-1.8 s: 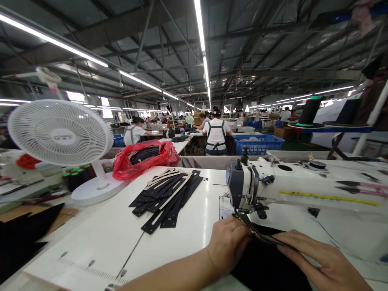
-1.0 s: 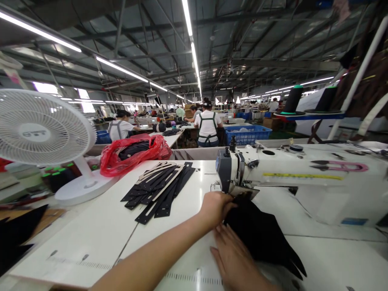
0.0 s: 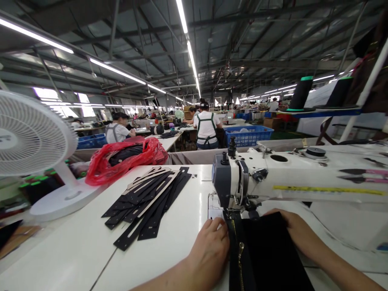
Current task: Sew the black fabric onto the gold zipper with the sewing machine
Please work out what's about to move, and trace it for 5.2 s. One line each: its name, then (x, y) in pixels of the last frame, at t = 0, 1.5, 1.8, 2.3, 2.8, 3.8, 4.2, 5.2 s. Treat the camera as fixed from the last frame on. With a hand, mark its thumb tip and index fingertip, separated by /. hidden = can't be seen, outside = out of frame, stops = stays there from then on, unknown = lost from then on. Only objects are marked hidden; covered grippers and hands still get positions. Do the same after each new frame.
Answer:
black fabric panel with gold zipper: (264, 252) (263, 257) (265, 256) (257, 251) (266, 253) (254, 238) (253, 233) (251, 222)
left hand: (229, 245)/(231, 244) (233, 239)/(239, 238) (232, 239)/(238, 239) (231, 234)/(233, 234) (233, 255)/(238, 242) (230, 233)/(232, 232) (234, 246)/(239, 236) (231, 233)/(228, 235)
right hand: (274, 225)/(263, 222) (249, 239)/(235, 226) (249, 240)/(234, 225) (245, 230)/(231, 221) (246, 251)/(237, 231) (239, 224)/(231, 219) (239, 220)/(239, 218) (243, 230)/(241, 236)

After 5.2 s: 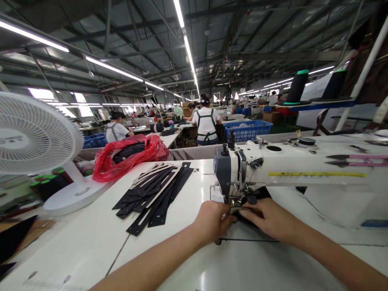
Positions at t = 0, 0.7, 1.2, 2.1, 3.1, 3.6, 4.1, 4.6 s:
black fabric panel with gold zipper: (250, 206) (258, 212) (256, 205) (247, 206) (249, 204) stops
left hand: (232, 217)/(230, 218) (232, 225)/(235, 224) (230, 221)/(234, 219) (231, 223)/(234, 216) (230, 225)/(231, 226) (229, 220)/(233, 220) (228, 218)/(230, 219) (229, 218)/(229, 218)
right hand: (243, 213)/(241, 218) (250, 230)/(236, 224) (244, 223)/(234, 215) (259, 216)/(251, 212) (270, 218)/(256, 214) (247, 219)/(238, 210) (245, 216)/(235, 208) (245, 212)/(234, 208)

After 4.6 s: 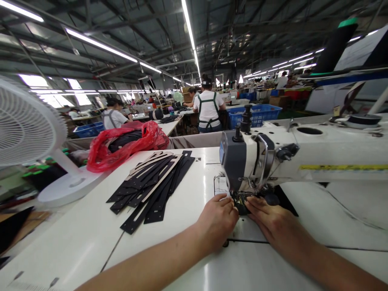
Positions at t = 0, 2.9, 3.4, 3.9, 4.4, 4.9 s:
black fabric panel with gold zipper: (264, 200) (291, 226) (285, 226) (289, 245) (283, 244) (283, 234)
left hand: (238, 216)/(237, 216) (277, 281)/(296, 274) outside/(316, 263) (234, 217)/(239, 212) (238, 214)/(240, 214) (241, 211)/(240, 213)

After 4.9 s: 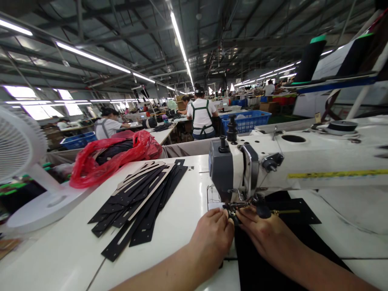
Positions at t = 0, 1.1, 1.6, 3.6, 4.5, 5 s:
left hand: (235, 223)/(234, 225) (231, 220)/(232, 223) (228, 220)/(232, 223) outside (132, 182)/(129, 177) (136, 169)/(134, 167)

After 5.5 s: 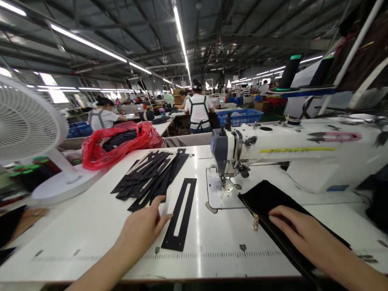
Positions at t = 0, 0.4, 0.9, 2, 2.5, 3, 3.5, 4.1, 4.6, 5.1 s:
black fabric panel with gold zipper: (282, 220) (276, 223) (325, 256) (260, 225) (264, 223) (271, 229) (261, 228) (267, 233) (263, 229) (263, 230)
left hand: (169, 215)/(168, 203) (244, 229)/(261, 219) (291, 262)/(286, 264) (252, 260)/(234, 204) (249, 257)/(234, 198) (247, 261)/(234, 198) (247, 260)/(235, 199) (247, 260)/(235, 199) (248, 257)/(234, 198) (230, 237)/(229, 232)
right hand: (273, 214)/(270, 218) (275, 205)/(280, 205) (336, 224)/(318, 213) (265, 213)/(275, 215) (279, 210)/(277, 214) (303, 213)/(293, 211) (248, 223)/(243, 201) (256, 268)/(244, 245) (264, 259)/(258, 223) (238, 216)/(228, 200)

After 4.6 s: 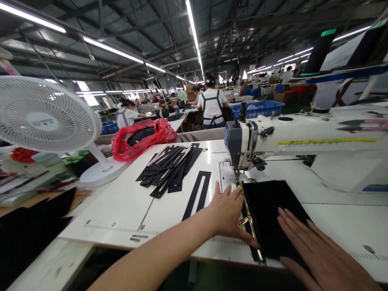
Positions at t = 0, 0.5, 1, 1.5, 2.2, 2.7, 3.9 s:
black fabric panel with gold zipper: (279, 222) (279, 223) (273, 219) (274, 212) (277, 219) (275, 216) (274, 217)
black slotted zipper frame strip: (198, 195) (198, 195) (198, 195) (198, 195) (198, 195) (211, 222) (220, 222)
left hand: (262, 246)/(248, 190) (244, 227)/(242, 222) (249, 222)/(248, 220) (259, 237)/(249, 186) (248, 242)/(243, 185) (203, 261)/(215, 227) (214, 257)/(226, 217)
right hand: (279, 251)/(274, 216) (253, 208)/(242, 193) (252, 209)/(243, 193) (278, 180)/(287, 185) (247, 214)/(242, 191) (254, 209)/(246, 192) (254, 206)/(244, 190)

